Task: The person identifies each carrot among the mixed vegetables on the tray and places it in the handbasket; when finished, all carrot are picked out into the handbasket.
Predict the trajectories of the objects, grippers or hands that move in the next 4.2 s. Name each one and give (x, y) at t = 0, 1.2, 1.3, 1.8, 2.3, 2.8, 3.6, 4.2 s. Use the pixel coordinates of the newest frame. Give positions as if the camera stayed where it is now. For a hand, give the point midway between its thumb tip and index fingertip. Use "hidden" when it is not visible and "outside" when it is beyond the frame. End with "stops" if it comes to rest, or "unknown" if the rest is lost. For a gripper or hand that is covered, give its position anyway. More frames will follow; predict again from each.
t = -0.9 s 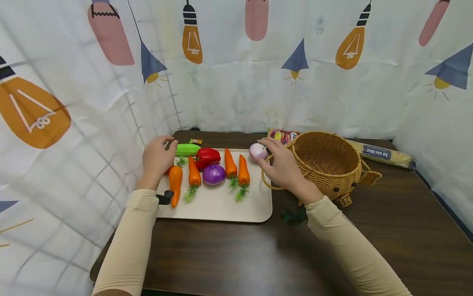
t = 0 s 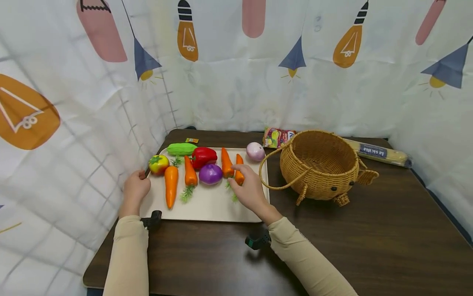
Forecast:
orange carrot with green leaves: (239, 170) (239, 169) (240, 169) (239, 169) (239, 169) (237, 164) (236, 146) (247, 146)
right hand: (222, 174) (226, 172) (228, 172) (231, 174) (231, 172) (230, 167) (233, 150) (246, 149)

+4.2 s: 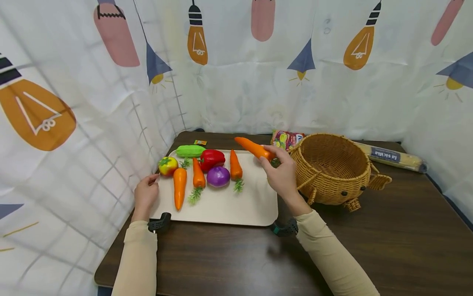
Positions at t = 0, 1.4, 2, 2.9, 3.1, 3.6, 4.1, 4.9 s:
orange carrot with green leaves: (255, 149) (319, 134) (344, 135) (336, 154) (329, 171) stops
right hand: (254, 152) (328, 136) (356, 136) (350, 142) (351, 140) (341, 140) (314, 142) (276, 149)

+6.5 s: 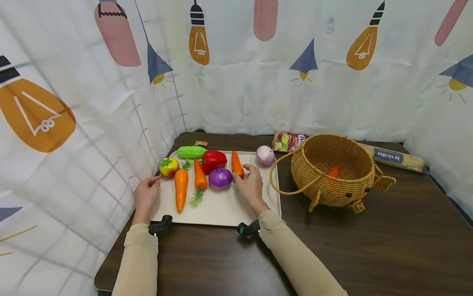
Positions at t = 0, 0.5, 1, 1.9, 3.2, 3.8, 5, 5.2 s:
orange carrot with green leaves: (237, 166) (236, 163) (238, 163) (239, 163) (239, 150) (249, 148) (286, 138) (295, 137)
right hand: (231, 171) (230, 167) (232, 169) (235, 167) (238, 155) (252, 152) (293, 140) (302, 139)

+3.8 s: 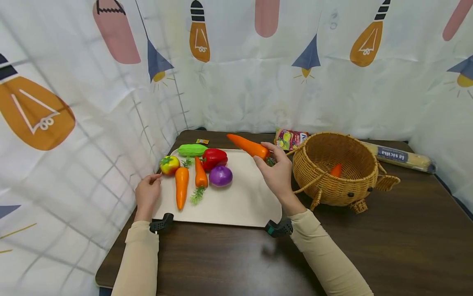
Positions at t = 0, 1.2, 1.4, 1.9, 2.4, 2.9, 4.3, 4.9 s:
orange carrot with green leaves: (249, 146) (286, 137) (296, 135) (316, 135) (334, 137) (342, 139) (317, 165) (317, 165)
right hand: (252, 150) (294, 139) (303, 137) (324, 137) (341, 138) (349, 141) (339, 140) (293, 146)

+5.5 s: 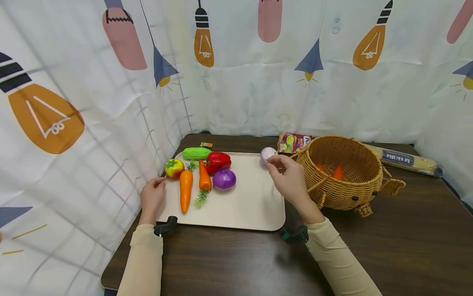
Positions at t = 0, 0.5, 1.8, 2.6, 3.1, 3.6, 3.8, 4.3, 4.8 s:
orange carrot with green leaves: (205, 177) (205, 177) (204, 177) (204, 174) (205, 174) (209, 174) (212, 175) (212, 176) (215, 168)
dark purple onion: (225, 179) (225, 179) (226, 178) (235, 172) (238, 170) stops
right hand: (261, 164) (233, 187) (189, 182) (196, 180) (196, 182) (204, 180) (207, 180) (209, 179) (214, 172)

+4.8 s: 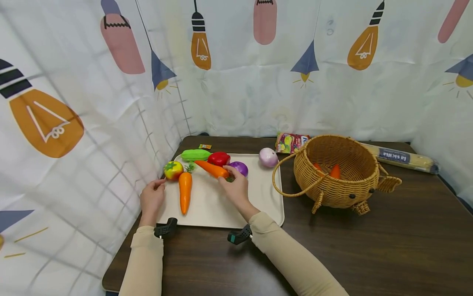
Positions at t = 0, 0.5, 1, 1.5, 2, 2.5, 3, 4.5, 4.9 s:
orange carrot with green leaves: (214, 169) (222, 167) (236, 161) (252, 156) (278, 142) (307, 132) (331, 131) (325, 168) (325, 168)
right hand: (213, 173) (225, 169) (241, 164) (259, 159) (287, 147) (318, 138) (343, 135) (347, 139) (314, 143)

